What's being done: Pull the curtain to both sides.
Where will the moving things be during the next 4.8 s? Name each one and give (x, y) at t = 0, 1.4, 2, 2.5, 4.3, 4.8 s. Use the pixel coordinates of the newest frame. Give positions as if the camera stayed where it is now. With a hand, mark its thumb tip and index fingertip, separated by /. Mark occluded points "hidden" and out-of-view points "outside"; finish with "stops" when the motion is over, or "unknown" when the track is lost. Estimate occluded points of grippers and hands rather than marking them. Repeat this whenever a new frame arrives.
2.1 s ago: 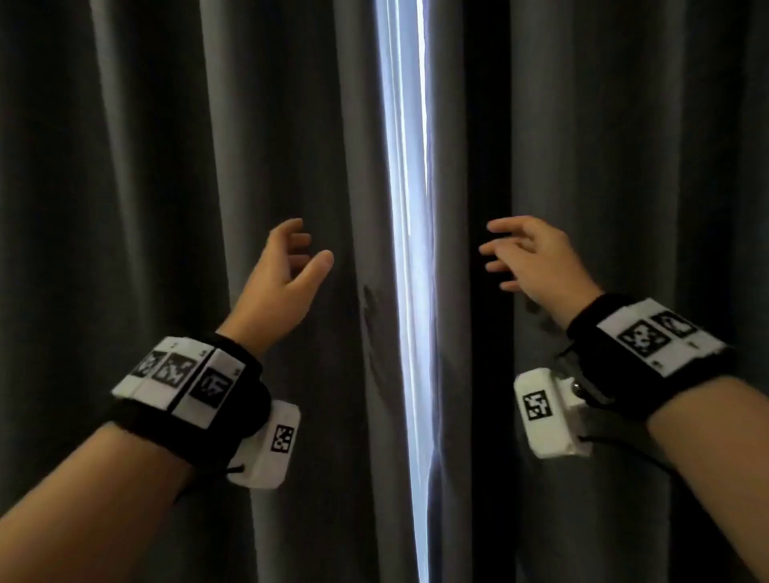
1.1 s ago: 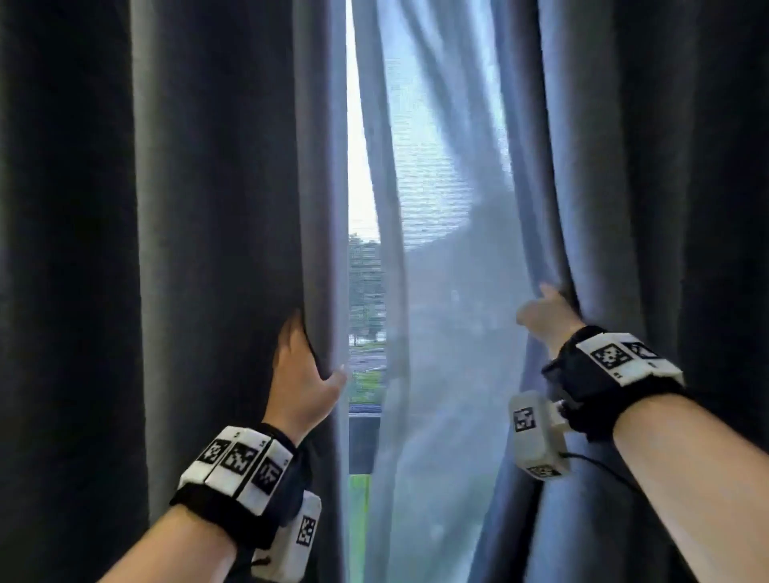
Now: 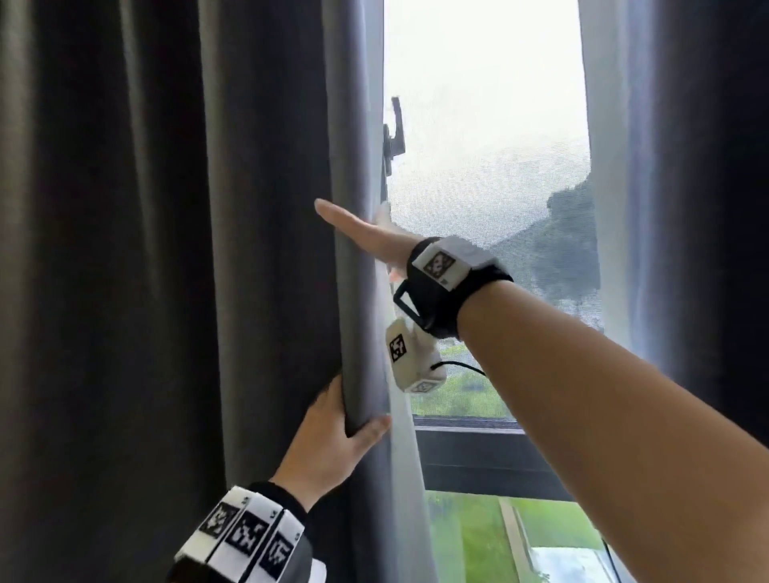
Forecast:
grey blackout curtain: (192, 288) outside outside outside outside outside
white sheer curtain: (384, 313) (252, 355) (98, 361) (56, 339) outside outside
left hand: (391, 415)/(366, 371) (172, 401)/(169, 406) (1, 416)/outside outside outside outside
right hand: (305, 190)/(361, 208) (199, 229)/(294, 218) outside/(27, 254) outside outside outside

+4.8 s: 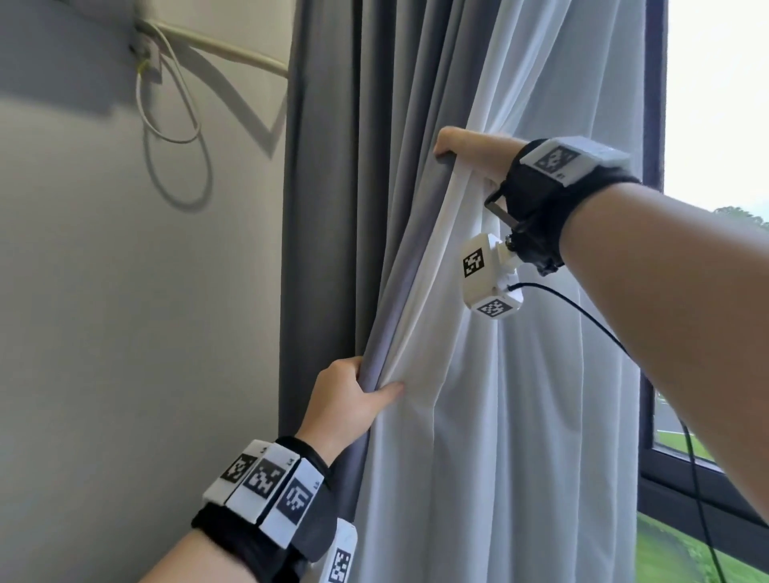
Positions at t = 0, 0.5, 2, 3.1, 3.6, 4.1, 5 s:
grey blackout curtain: (348, 264) (342, 259) (289, 257) (301, 265) (279, 251) (267, 267) (283, 250)
white sheer curtain: (517, 313) (478, 292) (349, 279) (348, 284) (312, 270) (294, 277) (314, 261)
left hand: (402, 380)/(382, 389) (379, 361)/(361, 370) (319, 338)/(312, 340) (325, 329)/(318, 331) (283, 319)/(276, 319) (284, 309)/(280, 313) (301, 309)/(293, 307)
right hand: (442, 165)/(453, 166) (403, 198)/(408, 199) (342, 231)/(373, 228) (342, 216)/(370, 215) (302, 218)/(328, 217) (289, 219)/(314, 220) (301, 197)/(315, 204)

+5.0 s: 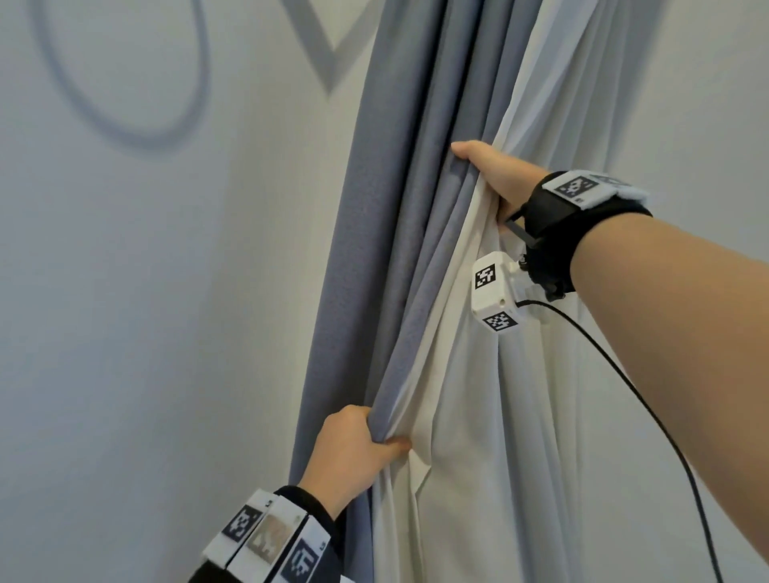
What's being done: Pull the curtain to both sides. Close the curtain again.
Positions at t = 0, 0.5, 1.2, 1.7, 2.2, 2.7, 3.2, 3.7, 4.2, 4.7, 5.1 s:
grey blackout curtain: (384, 270) (427, 334) outside hidden hidden hidden hidden hidden hidden hidden hidden
white sheer curtain: (499, 313) (586, 398) outside hidden hidden hidden hidden hidden hidden hidden hidden
left hand: (414, 436)/(394, 432) (495, 495)/(462, 497) outside unknown
right hand: (449, 144)/(462, 173) (551, 184)/(580, 183) outside unknown

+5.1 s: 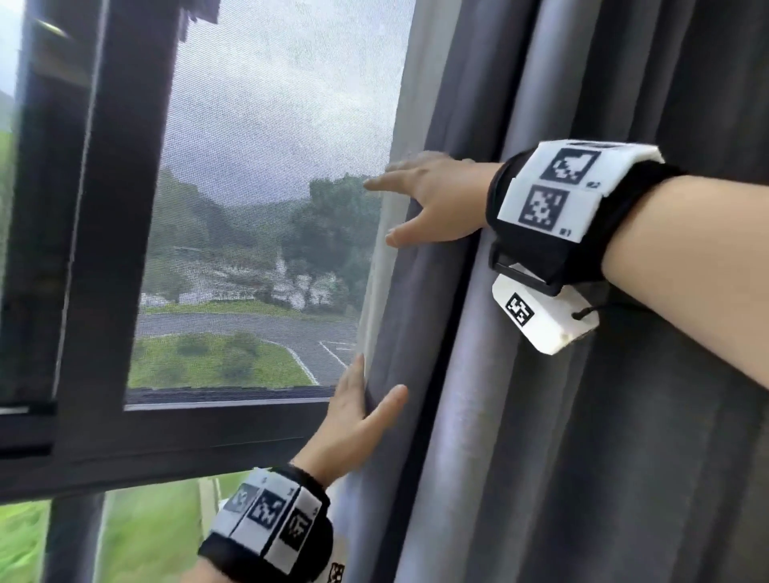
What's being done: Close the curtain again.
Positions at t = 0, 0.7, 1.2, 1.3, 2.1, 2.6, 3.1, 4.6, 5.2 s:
grey blackout curtain: (541, 337) (581, 344) (651, 341) (650, 330) (659, 336) (657, 340) (624, 326) (695, 325) (725, 343)
white sheer curtain: (384, 258) (465, 279) (511, 292) (516, 283) (522, 288) (516, 294) (479, 284) (583, 298) (599, 319)
left hand: (402, 386)/(368, 345) (503, 415)/(478, 339) (590, 425)/(531, 346) (580, 422)/(540, 353) (582, 423)/(531, 338) (579, 421)/(547, 349) (458, 319)/(432, 286) (684, 417)/(662, 353) (595, 349)/(553, 320)
right hand: (386, 235)/(362, 176) (494, 236)/(471, 170) (661, 268)/(598, 189) (677, 284)/(597, 204) (707, 237)/(595, 206) (578, 232)/(480, 227) (577, 268)/(523, 258) (677, 285)/(626, 269) (717, 302)/(665, 281)

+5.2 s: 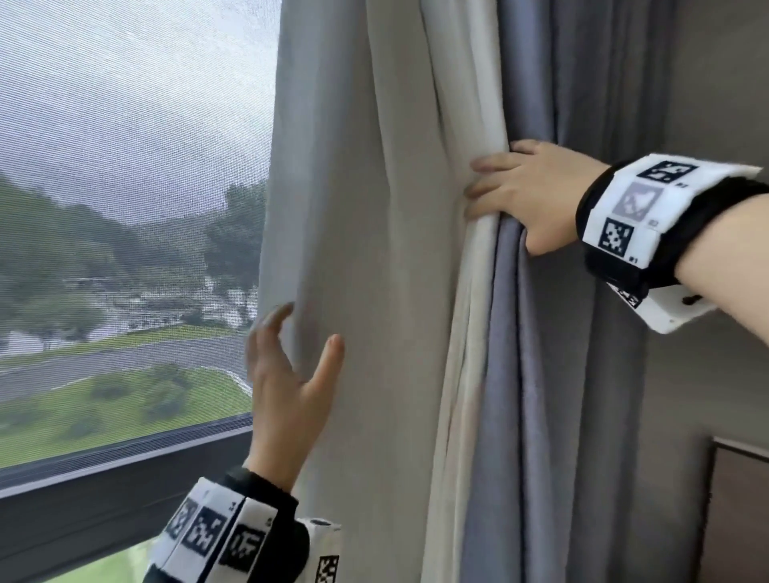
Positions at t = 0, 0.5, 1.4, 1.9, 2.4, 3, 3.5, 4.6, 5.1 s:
grey blackout curtain: (565, 295) (543, 301) (592, 298) (642, 284) (646, 285) (644, 278) (657, 282) (665, 291) (670, 291)
white sheer curtain: (379, 288) (420, 284) (479, 283) (536, 282) (548, 280) (545, 261) (562, 273) (573, 282) (605, 283)
left hand: (342, 341)/(294, 300) (474, 389)/(438, 331) (594, 385)/(567, 331) (645, 370)/(609, 329) (650, 357)/(605, 326) (625, 349)/(595, 316) (651, 343)/(612, 312) (558, 295)/(529, 281) (649, 320)/(602, 296)
right hand: (527, 235)/(466, 217) (516, 230)/(427, 170) (569, 247)/(504, 232) (612, 257)/(560, 244) (620, 260)/(571, 244) (614, 257)/(568, 239) (635, 259)/(590, 240) (648, 265)/(611, 254) (656, 261)/(620, 238)

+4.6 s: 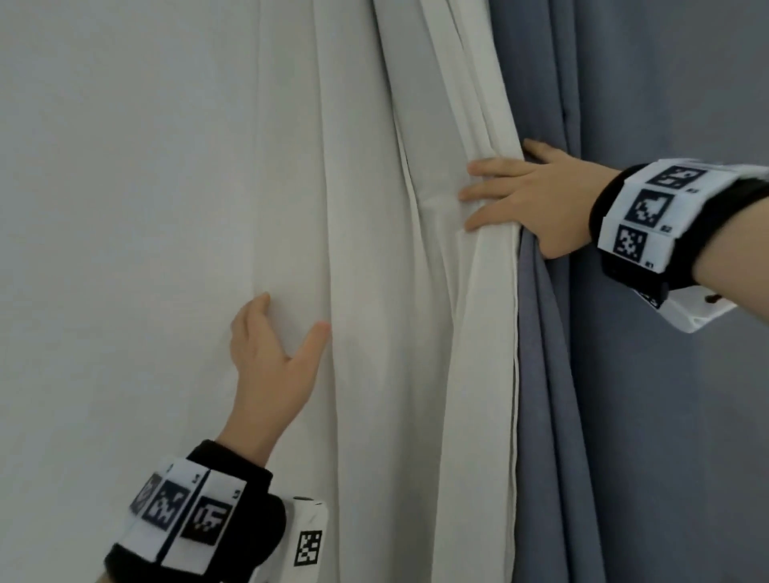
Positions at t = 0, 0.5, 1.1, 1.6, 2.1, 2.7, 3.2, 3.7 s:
grey blackout curtain: (583, 301) (589, 298) (634, 291) (663, 275) (687, 277) (714, 270) (701, 278) (630, 289)
white sheer curtain: (390, 288) (438, 287) (494, 278) (523, 269) (540, 266) (556, 261) (550, 256) (520, 280)
left hand: (323, 322)/(268, 291) (527, 384)/(452, 318) (600, 370)/(532, 313) (611, 359)/(520, 314) (645, 360)/(550, 313) (678, 349)/(582, 307) (663, 362)/(572, 311) (597, 394)/(534, 345)
right hand: (539, 239)/(464, 222) (555, 229)/(451, 170) (577, 235)/(489, 223) (616, 242)/(533, 226) (643, 245)/(557, 229) (681, 246)/(600, 230) (668, 258)/(624, 183) (641, 370)/(658, 360)

